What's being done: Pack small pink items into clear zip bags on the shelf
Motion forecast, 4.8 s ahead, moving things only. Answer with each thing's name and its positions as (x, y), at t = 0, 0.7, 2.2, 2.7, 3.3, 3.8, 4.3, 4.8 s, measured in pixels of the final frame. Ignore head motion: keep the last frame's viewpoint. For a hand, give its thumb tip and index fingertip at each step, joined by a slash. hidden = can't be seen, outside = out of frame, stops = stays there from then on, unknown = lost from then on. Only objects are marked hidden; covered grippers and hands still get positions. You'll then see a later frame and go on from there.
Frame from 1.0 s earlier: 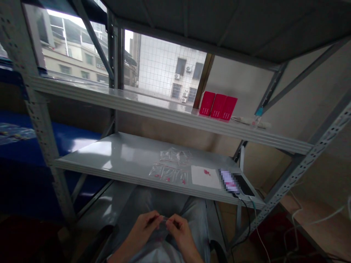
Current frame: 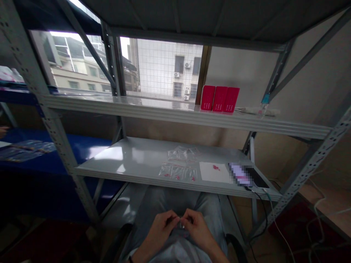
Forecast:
clear zip bag: (180, 227) (152, 171) (154, 168) stops
clear zip bag: hidden hidden (174, 211) (173, 220) (175, 217) (193, 167) (195, 167) (197, 169)
left hand: (179, 217)/(177, 226) (149, 161)/(150, 165) (171, 218)/(178, 216) (176, 226)/(179, 209) (175, 228)/(177, 210) (197, 162)/(196, 158) (201, 166)/(199, 162) (202, 169)/(200, 163)
right hand: (180, 219)/(183, 227) (191, 209)/(192, 217) (178, 230)/(169, 225) (180, 236)/(171, 226) (196, 209)/(189, 204) (218, 166)/(218, 166) (218, 166)/(218, 168) (216, 160)/(214, 162)

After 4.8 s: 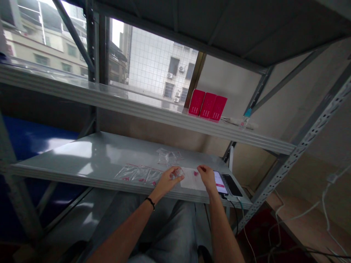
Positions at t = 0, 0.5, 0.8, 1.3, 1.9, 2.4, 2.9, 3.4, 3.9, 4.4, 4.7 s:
clear zip bag: (177, 175) (177, 173) (177, 174) (177, 174) (176, 174) (174, 173) (176, 174) (176, 170) (148, 232) outside outside
left hand: (183, 175)/(181, 169) (182, 175)/(181, 170) (183, 175)/(181, 170) (183, 175)/(182, 170) (181, 172)/(181, 169) (175, 167)/(179, 168) (180, 171)/(181, 169) (177, 166)/(181, 165) (144, 227)/(152, 222) outside outside
right hand: (197, 166)/(195, 168) (198, 161)/(195, 161) (200, 172)/(196, 170) (198, 172)/(196, 172) (199, 172)/(197, 172) (199, 171)/(197, 173) (183, 167)/(178, 167) (191, 186)/(187, 185) (155, 239)/(147, 231) outside outside

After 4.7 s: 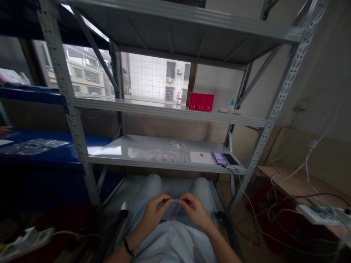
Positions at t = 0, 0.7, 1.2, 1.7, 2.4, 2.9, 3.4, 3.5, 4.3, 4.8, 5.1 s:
clear zip bag: (173, 209) (175, 189) (176, 188) (146, 156) (150, 156) stops
clear zip bag: hidden hidden hidden hidden (177, 143) (171, 194) (171, 192) (172, 190) (186, 152) stops
left hand: (172, 200)/(173, 204) (173, 182)/(173, 188) (174, 179)/(172, 186) (152, 148)/(151, 148) (175, 147)/(177, 148) unknown
right hand: (179, 201)/(179, 205) (175, 185)/(176, 189) (178, 182)/(180, 189) (191, 176)/(194, 184) (192, 174)/(191, 179) (171, 195)/(167, 191) (178, 199)/(172, 197) (179, 196)/(173, 194) (202, 155)/(201, 156) stops

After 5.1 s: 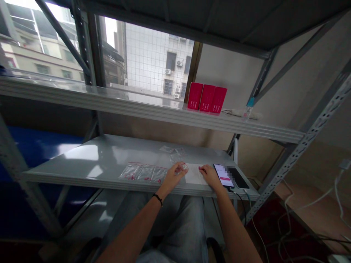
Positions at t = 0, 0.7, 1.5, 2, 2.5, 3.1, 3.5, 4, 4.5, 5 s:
clear zip bag: (181, 171) (183, 168) (179, 170) (178, 170) (178, 170) (177, 171) (178, 176) (153, 227) (155, 237) (141, 191)
left hand: (186, 170)/(186, 165) (186, 168)/(185, 163) (184, 167)/(183, 163) (183, 167)/(183, 164) (182, 167)/(183, 163) (177, 163)/(183, 161) (176, 169)/(177, 173) (150, 213)/(151, 220) (158, 222)/(155, 231) (146, 177)/(145, 183)
right hand: (200, 170)/(199, 171) (203, 162)/(200, 161) (200, 169)/(198, 170) (200, 169)/(198, 170) (201, 163)/(199, 165) (184, 162)/(178, 161) (182, 173)/(180, 171) (162, 216)/(164, 223) (158, 223)/(160, 231) (183, 202)/(184, 211)

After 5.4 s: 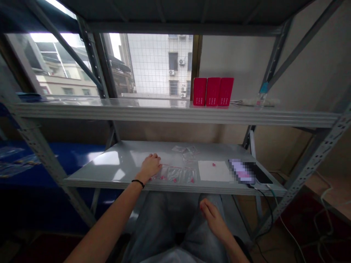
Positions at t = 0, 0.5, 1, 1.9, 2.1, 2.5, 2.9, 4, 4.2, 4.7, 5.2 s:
clear zip bag: hidden (190, 153) (176, 219) (175, 231) (169, 232) (168, 234) (183, 177) (193, 166) (193, 167) (193, 166) (201, 172)
left hand: (163, 163)/(163, 163) (193, 156)/(194, 158) (166, 218)/(177, 212) (170, 226)/(178, 216) (173, 242)/(176, 216) (172, 245)/(175, 220) (185, 180)/(188, 171) (199, 165)/(197, 160) (199, 165)/(197, 160) (198, 165)/(197, 160) (207, 173)/(204, 169)
right hand: (200, 202)/(200, 212) (195, 207)/(199, 216) (185, 229)/(179, 225) (179, 236)/(169, 224) (179, 246)/(168, 239) (183, 238)/(174, 231) (219, 164)/(215, 163) (214, 165)/(213, 165) (215, 165)/(213, 165) (214, 164)/(213, 165) (208, 167)/(205, 169)

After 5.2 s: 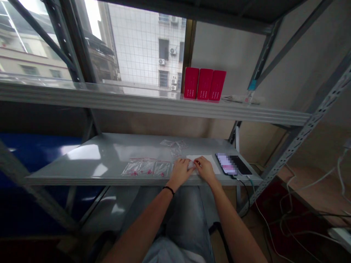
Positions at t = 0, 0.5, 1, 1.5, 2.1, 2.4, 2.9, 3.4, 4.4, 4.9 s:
clear zip bag: (190, 165) (191, 163) (180, 159) (179, 159) (179, 160) (179, 160) (180, 159) (182, 160) (164, 175) (171, 172)
left hand: (195, 166)/(193, 163) (193, 165)/(191, 161) (185, 155)/(183, 155) (183, 154)/(182, 156) (184, 155)/(183, 157) (183, 155)/(183, 157) (185, 156)/(183, 153) (187, 159)/(186, 153) (164, 165)/(166, 171) (164, 164)/(166, 165)
right hand: (196, 161)/(194, 162) (199, 161)/(196, 162) (189, 169)/(187, 169) (186, 169)/(185, 171) (185, 169)/(184, 171) (185, 170)/(184, 172) (186, 167)/(185, 169) (187, 153)/(182, 154) (195, 155)/(193, 153) (239, 163)/(242, 160)

